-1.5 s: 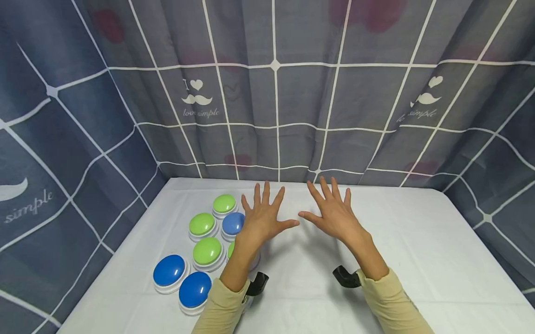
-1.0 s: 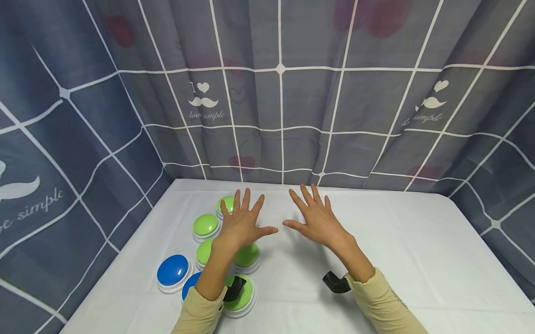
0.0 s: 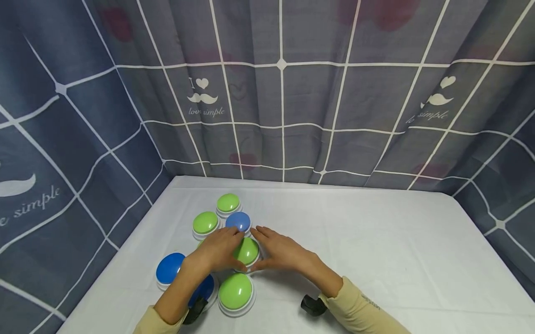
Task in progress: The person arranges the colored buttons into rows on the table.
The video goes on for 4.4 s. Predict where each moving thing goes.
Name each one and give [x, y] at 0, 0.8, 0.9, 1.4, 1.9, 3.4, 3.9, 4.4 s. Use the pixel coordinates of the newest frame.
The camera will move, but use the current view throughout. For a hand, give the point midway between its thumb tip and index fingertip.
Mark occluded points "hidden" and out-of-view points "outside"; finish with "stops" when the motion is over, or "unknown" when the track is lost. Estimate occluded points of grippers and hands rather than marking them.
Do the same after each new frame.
green button with white base: [247, 252] [245, 252] [246, 252] [262, 230] [285, 207] [279, 210] stops
left hand: [242, 255] [237, 261] [238, 260] [255, 234] [277, 208] [270, 214] [256, 214] [235, 267]
right hand: [248, 251] [244, 255] [245, 254] [263, 232] [286, 210] [278, 214] [270, 214] [249, 249]

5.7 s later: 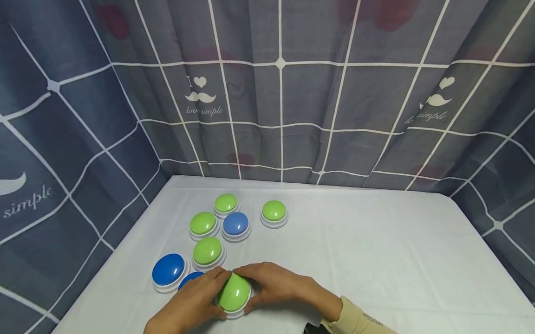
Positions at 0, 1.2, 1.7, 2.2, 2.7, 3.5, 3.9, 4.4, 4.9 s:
green button with white base: [234, 294] [285, 212] [304, 205] [305, 211] stops
left hand: [227, 303] [278, 213] [299, 206] [298, 213] [298, 215] [289, 207] [249, 208] [227, 229] [225, 235]
right hand: [233, 297] [291, 213] [310, 207] [308, 212] [309, 215] [307, 211] [283, 213] [243, 228] [240, 232]

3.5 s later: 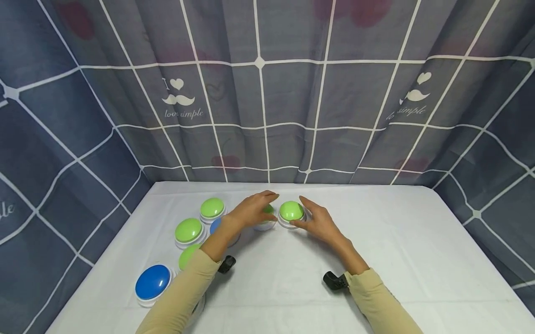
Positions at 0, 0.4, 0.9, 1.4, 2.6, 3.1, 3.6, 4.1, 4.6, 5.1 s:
light blue button with white base: [220, 228] [220, 228] [220, 228] [223, 231] [256, 205] [300, 200] [321, 208] [324, 214] stops
left hand: [276, 209] [234, 212] [213, 235] [211, 241] [248, 208] [293, 204] [314, 211] [317, 218] [313, 221] [313, 220]
right hand: [294, 211] [270, 215] [230, 233] [227, 237] [261, 207] [304, 202] [327, 211] [330, 216] stops

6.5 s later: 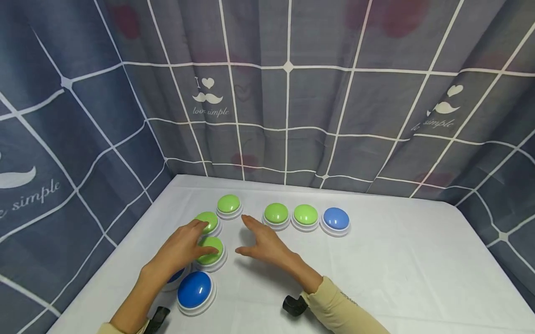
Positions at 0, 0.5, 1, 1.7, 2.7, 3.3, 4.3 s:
green button with white base: [211, 252] [210, 252] [216, 248] [297, 218] [369, 224] stops
left hand: [209, 240] [206, 255] [210, 252] [293, 220] [365, 228] [365, 229] [324, 208]
right hand: [237, 234] [212, 254] [215, 251] [302, 220] [375, 226] [375, 227] [340, 214]

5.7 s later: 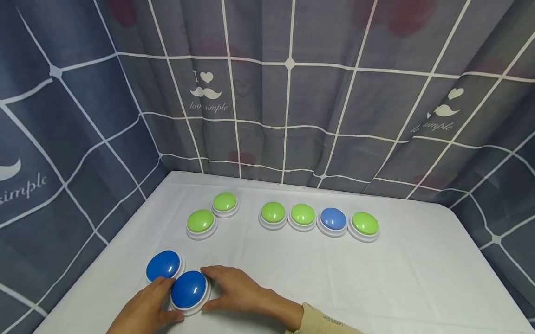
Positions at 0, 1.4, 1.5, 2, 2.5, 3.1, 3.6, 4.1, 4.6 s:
dark blue button with white base: [190, 291] [274, 241] stops
left hand: [175, 306] [263, 248] [263, 247] [264, 248] [261, 247] [209, 227] [185, 233] [190, 231] [191, 230]
right hand: [196, 293] [277, 246] [277, 245] [279, 245] [278, 244] [227, 236] [212, 240] [206, 235] [206, 231]

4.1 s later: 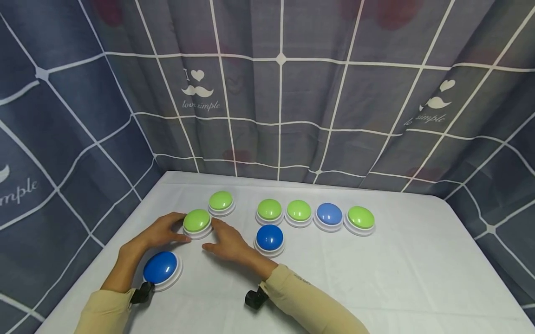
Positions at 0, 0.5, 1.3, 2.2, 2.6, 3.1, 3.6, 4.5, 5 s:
green button with white base: [197, 223] [197, 223] [222, 210] [300, 230] [302, 238] stops
left hand: [185, 231] [187, 230] [212, 218] [292, 240] [293, 247] [293, 249] [293, 248] [247, 213] [212, 204]
right hand: [202, 234] [202, 231] [228, 216] [308, 236] [310, 244] [311, 246] [309, 244] [265, 219] [223, 206]

